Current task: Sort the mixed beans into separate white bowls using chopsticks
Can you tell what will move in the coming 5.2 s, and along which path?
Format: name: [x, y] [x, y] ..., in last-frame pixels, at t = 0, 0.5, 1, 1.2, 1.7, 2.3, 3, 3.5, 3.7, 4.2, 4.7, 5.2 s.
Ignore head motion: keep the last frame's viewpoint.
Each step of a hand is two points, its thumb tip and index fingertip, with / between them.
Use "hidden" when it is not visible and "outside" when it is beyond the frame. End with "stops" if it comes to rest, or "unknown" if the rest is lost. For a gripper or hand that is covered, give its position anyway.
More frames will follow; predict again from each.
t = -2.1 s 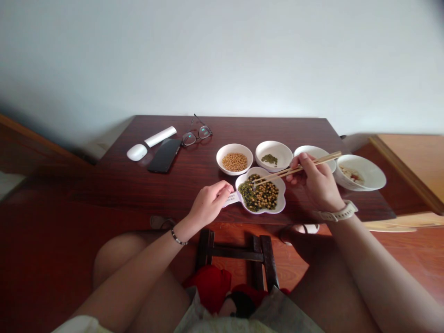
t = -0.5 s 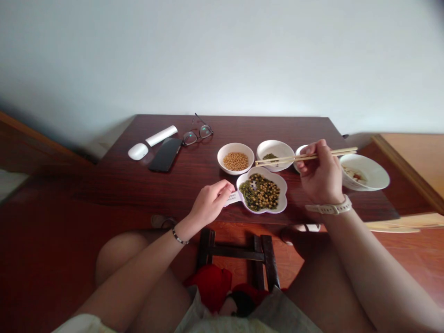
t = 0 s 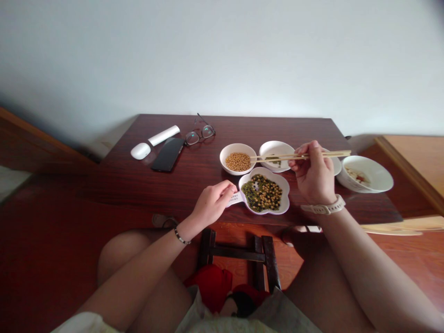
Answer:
pair of wooden chopsticks: [301, 156] [297, 168] [293, 170] [294, 170] [297, 169] [303, 157] [303, 156] [300, 164] [296, 166] stops
right hand: [314, 140]/[303, 154] [302, 149]/[295, 165] [297, 155]/[291, 168] [296, 155]/[290, 168] [300, 153]/[294, 167] [318, 140]/[308, 156] [318, 141]/[307, 154] [309, 145]/[296, 161] [302, 149]/[291, 164] [299, 150]/[289, 166] [299, 150]/[289, 167] [303, 148]/[292, 166]

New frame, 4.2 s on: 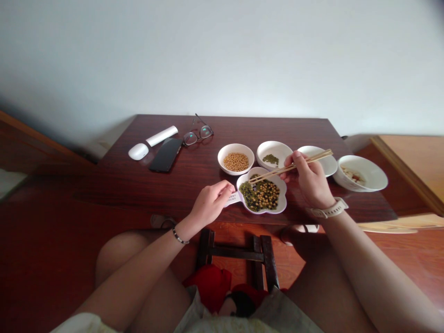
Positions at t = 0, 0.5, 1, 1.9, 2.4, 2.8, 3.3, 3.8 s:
pair of wooden chopsticks: [291, 166] [291, 167] [293, 166] [305, 152] [300, 156] [294, 170] [286, 181] [309, 174]
right hand: [295, 150]/[286, 166] [296, 150]/[286, 167] [300, 148]/[289, 166] [326, 136]/[314, 153] [316, 138]/[306, 153] [305, 149]/[294, 167] [287, 164]/[282, 180] [318, 148]/[309, 172]

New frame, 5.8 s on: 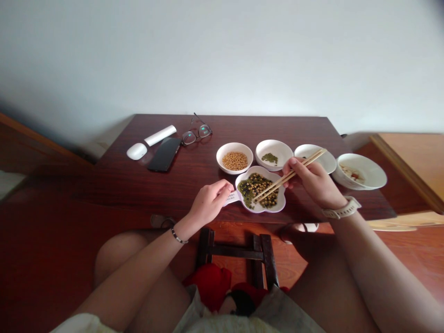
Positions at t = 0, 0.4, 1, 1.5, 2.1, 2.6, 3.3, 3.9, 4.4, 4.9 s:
pair of wooden chopsticks: [290, 175] [305, 174] [328, 162] [299, 167] [291, 171] [300, 167] [292, 170] [281, 177] stops
right hand: [291, 159]/[285, 175] [306, 152]/[300, 175] [326, 147]/[308, 166] [301, 153]/[293, 168] [295, 155]/[285, 172] [306, 149]/[296, 166] [297, 154]/[291, 168] [284, 163]/[280, 175] [285, 160]/[281, 174] [286, 159]/[283, 173]

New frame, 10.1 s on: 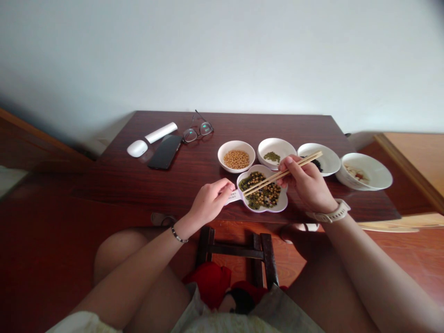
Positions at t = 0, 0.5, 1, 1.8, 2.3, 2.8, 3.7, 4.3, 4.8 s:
pair of wooden chopsticks: [283, 174] [283, 173] [284, 173] [287, 161] [285, 165] [301, 148] [285, 168] [283, 169] [295, 161]
right hand: [286, 158]/[281, 171] [287, 158]/[282, 171] [287, 156]/[283, 170] [294, 141]/[291, 157] [286, 149]/[285, 163] [316, 130]/[308, 146] [286, 151]/[284, 165] [287, 151]/[283, 165] [306, 141]/[303, 155]

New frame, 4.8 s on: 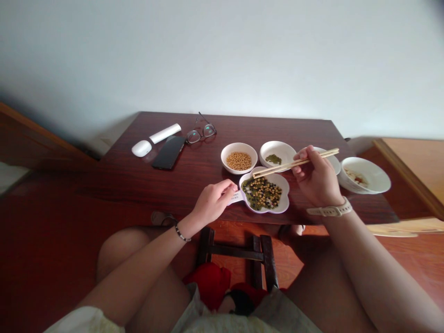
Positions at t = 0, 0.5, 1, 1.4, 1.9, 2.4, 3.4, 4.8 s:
pair of wooden chopsticks: [296, 164] [299, 152] [296, 159] [301, 165] [290, 173] [285, 173] [286, 173] [294, 166]
right hand: [308, 145]/[305, 158] [316, 137]/[312, 150] [308, 142]/[300, 156] [311, 148]/[301, 162] [295, 159]/[290, 170] [291, 159]/[284, 170] [291, 159]/[285, 170] [305, 149]/[301, 162]

